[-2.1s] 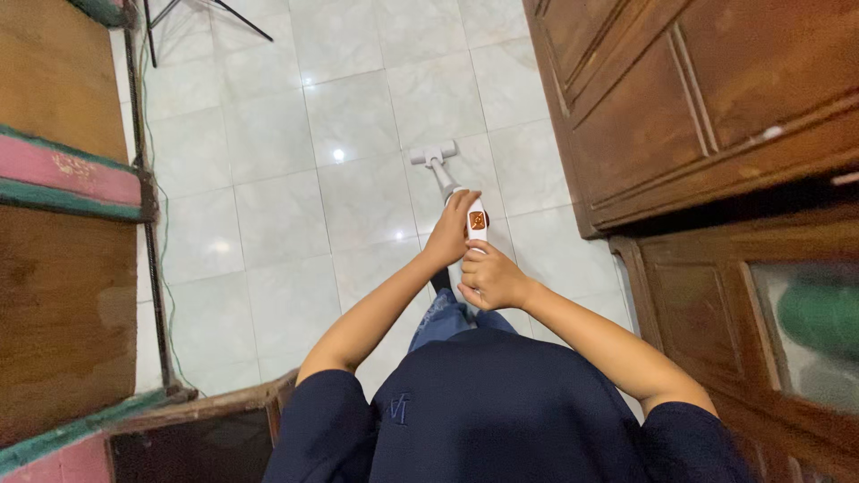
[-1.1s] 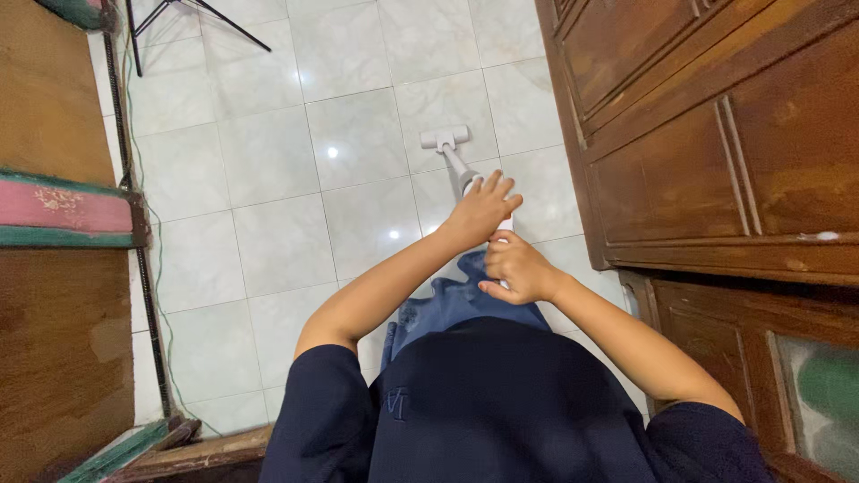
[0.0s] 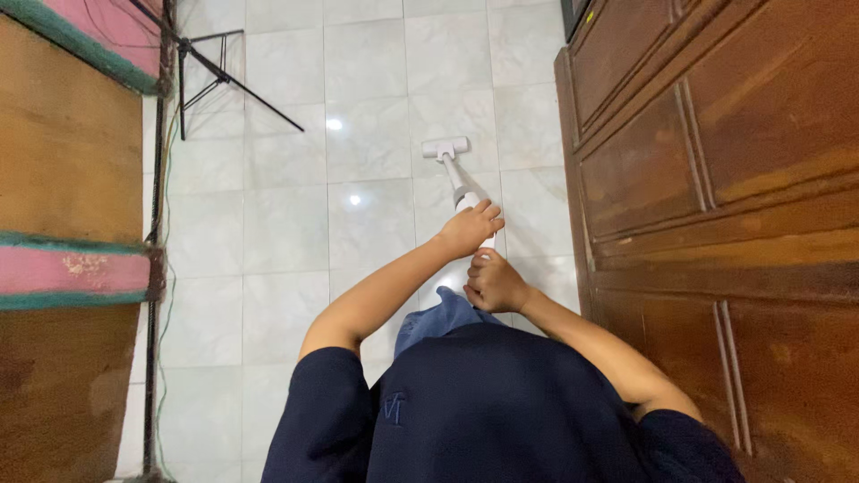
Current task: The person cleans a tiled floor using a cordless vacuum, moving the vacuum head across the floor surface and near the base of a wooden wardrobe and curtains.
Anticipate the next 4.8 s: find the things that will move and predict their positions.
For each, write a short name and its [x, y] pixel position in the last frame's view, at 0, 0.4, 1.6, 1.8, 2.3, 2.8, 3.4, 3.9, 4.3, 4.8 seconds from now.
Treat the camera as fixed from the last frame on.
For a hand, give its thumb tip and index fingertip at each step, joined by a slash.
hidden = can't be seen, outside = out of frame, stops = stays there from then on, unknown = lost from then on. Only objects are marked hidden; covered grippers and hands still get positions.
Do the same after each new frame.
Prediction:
white cordless stick vacuum: [464, 197] [458, 168] [434, 42] [431, 29] outside outside outside outside outside outside
left hand: [489, 234]/[498, 223] [484, 208]/[490, 194] [462, 90]/[469, 78] [458, 77]/[466, 62] [449, 19]/outside outside outside outside outside outside
right hand: [466, 290]/[476, 290] [461, 255]/[473, 255] [427, 117]/[437, 120] [430, 97]/[441, 99] [429, 30]/[440, 32] outside outside outside outside outside

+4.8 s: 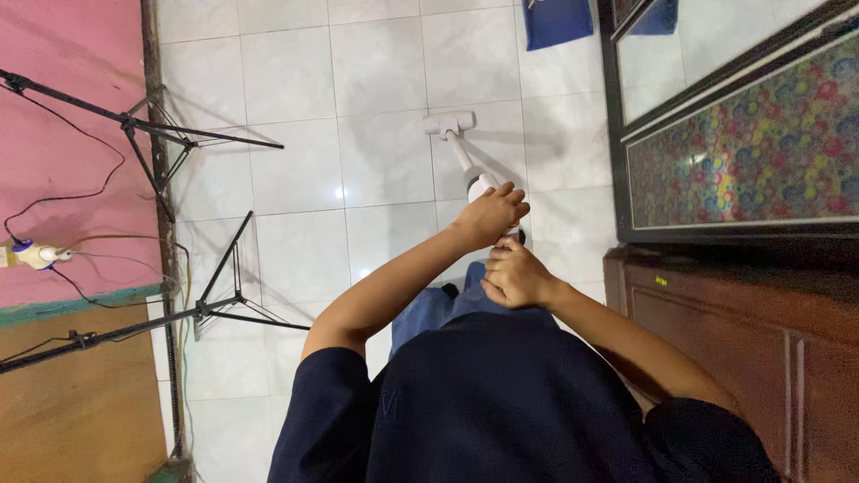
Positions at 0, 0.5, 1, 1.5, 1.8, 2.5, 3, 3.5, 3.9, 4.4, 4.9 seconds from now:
white cordless stick vacuum: [478, 181] [501, 108] [518, 72] [509, 41] [488, 18] outside outside outside outside outside outside
left hand: [511, 227]/[518, 214] [529, 156]/[538, 141] [542, 125]/[556, 103] [534, 81]/[536, 59] [518, 62]/[519, 40] [500, 22]/outside [524, 6]/outside outside outside outside outside
right hand: [483, 286]/[497, 285] [516, 208]/[528, 206] [537, 176]/[550, 175] [549, 139]/[567, 135] [538, 117]/[551, 113] [551, 56]/[562, 46] [597, 30]/[598, 19] outside outside outside outside

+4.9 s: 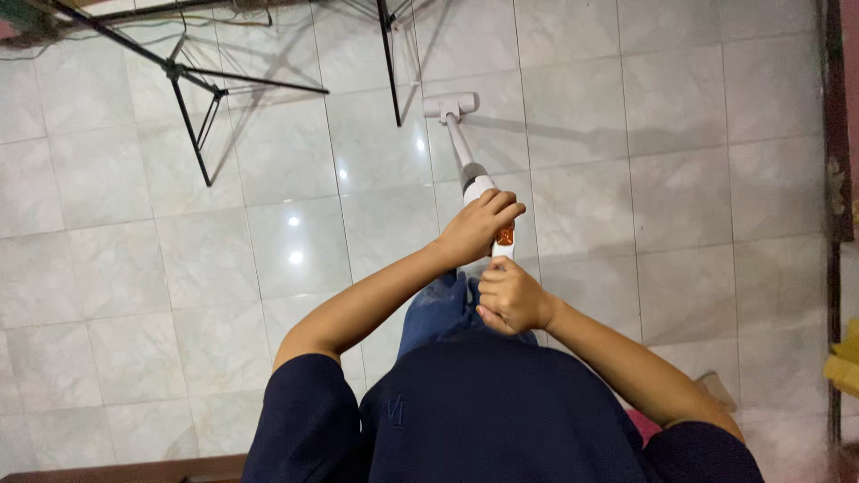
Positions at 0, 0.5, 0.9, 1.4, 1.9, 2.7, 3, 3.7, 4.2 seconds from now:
white cordless stick vacuum: [475, 178] [457, 95] [447, 79] [459, 153] [455, 264] [388, 326] [344, 301] [301, 271] [282, 254]
left hand: [497, 232]/[520, 210] [483, 154]/[491, 125] [482, 120]/[476, 104] [511, 194]/[500, 179] [497, 291]/[486, 282] [431, 344]/[423, 330] [390, 326]/[385, 309] [350, 293]/[343, 286] [343, 280]/[332, 271]
right hand: [479, 308]/[495, 309] [451, 219]/[464, 222] [442, 197]/[454, 198] [468, 283]/[485, 285] [460, 388]/[476, 388] [405, 448]/[419, 445] [357, 417]/[370, 416] [295, 387]/[309, 386] [278, 373]/[296, 373]

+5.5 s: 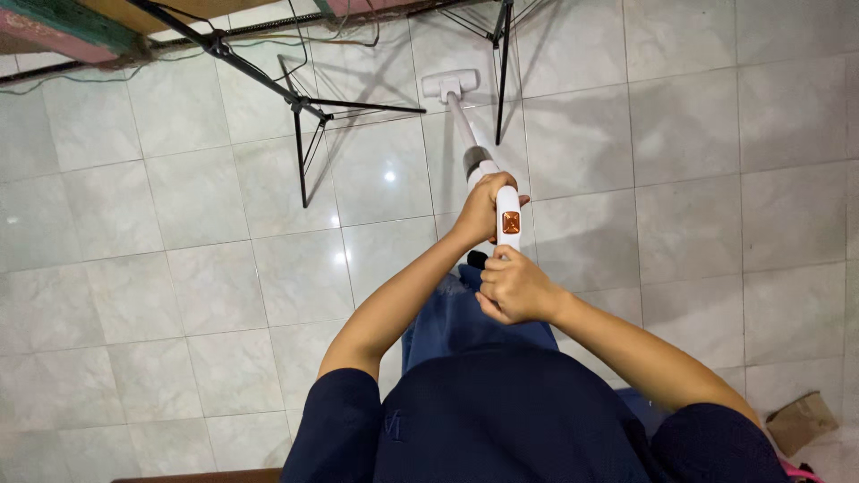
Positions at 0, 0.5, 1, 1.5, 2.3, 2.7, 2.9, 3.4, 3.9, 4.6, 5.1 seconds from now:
white cordless stick vacuum: [481, 165] [461, 243] [448, 313] [409, 363] [347, 271] [331, 283] [320, 323] [309, 378] [281, 408] [199, 441] [173, 441]
left hand: [525, 201]/[510, 192] [508, 273]/[493, 262] [497, 325]/[484, 314] [456, 378]/[443, 369] [378, 315]/[371, 306] [371, 327]/[362, 319] [364, 367]/[355, 354] [368, 401]/[350, 391] [339, 425]/[323, 413] [261, 447]/[248, 438] [237, 442]/[220, 437]
right hand: [480, 294]/[495, 294] [444, 364]/[460, 367] [440, 437]/[457, 437] outside [341, 385]/[349, 385] [331, 399]/[342, 400] [328, 450]/[342, 450] outside outside outside outside

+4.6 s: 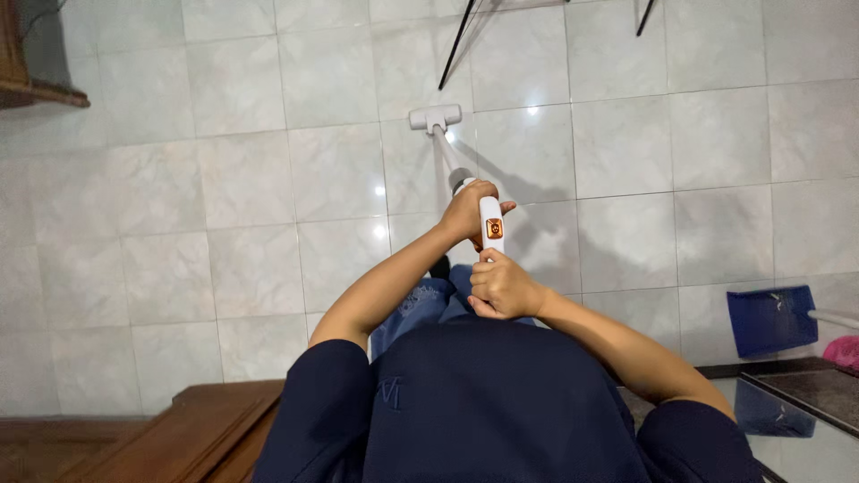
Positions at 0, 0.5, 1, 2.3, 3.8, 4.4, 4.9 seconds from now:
white cordless stick vacuum: [462, 181] [430, 183] [388, 88] outside outside outside outside
left hand: [512, 209]/[490, 205] [480, 208]/[458, 205] [433, 122]/[419, 114] outside outside outside outside
right hand: [471, 299]/[488, 299] [445, 302]/[460, 301] [375, 194]/[392, 199] [373, 46]/[393, 50] outside outside outside

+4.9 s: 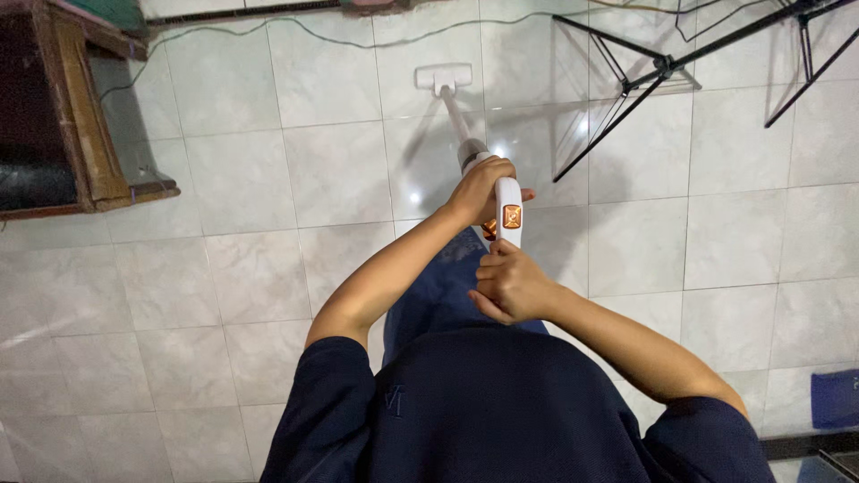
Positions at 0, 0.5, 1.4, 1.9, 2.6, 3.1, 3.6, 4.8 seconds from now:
white cordless stick vacuum: [474, 156] [437, 163] [379, 148] [387, 201] [405, 315] [386, 349] [415, 379] [469, 314]
left hand: [530, 199]/[501, 190] [484, 202]/[460, 195] [438, 193]/[415, 181] [449, 235]/[424, 225] [462, 329]/[437, 321] [443, 365]/[421, 353] [472, 395]/[449, 382] [513, 337]/[491, 326]
right hand: [475, 298]/[497, 301] [433, 317]/[453, 311] [365, 291]/[389, 290] [378, 343]/[408, 343] [407, 476]/[423, 441] outside/[403, 474] outside [466, 448]/[486, 438]

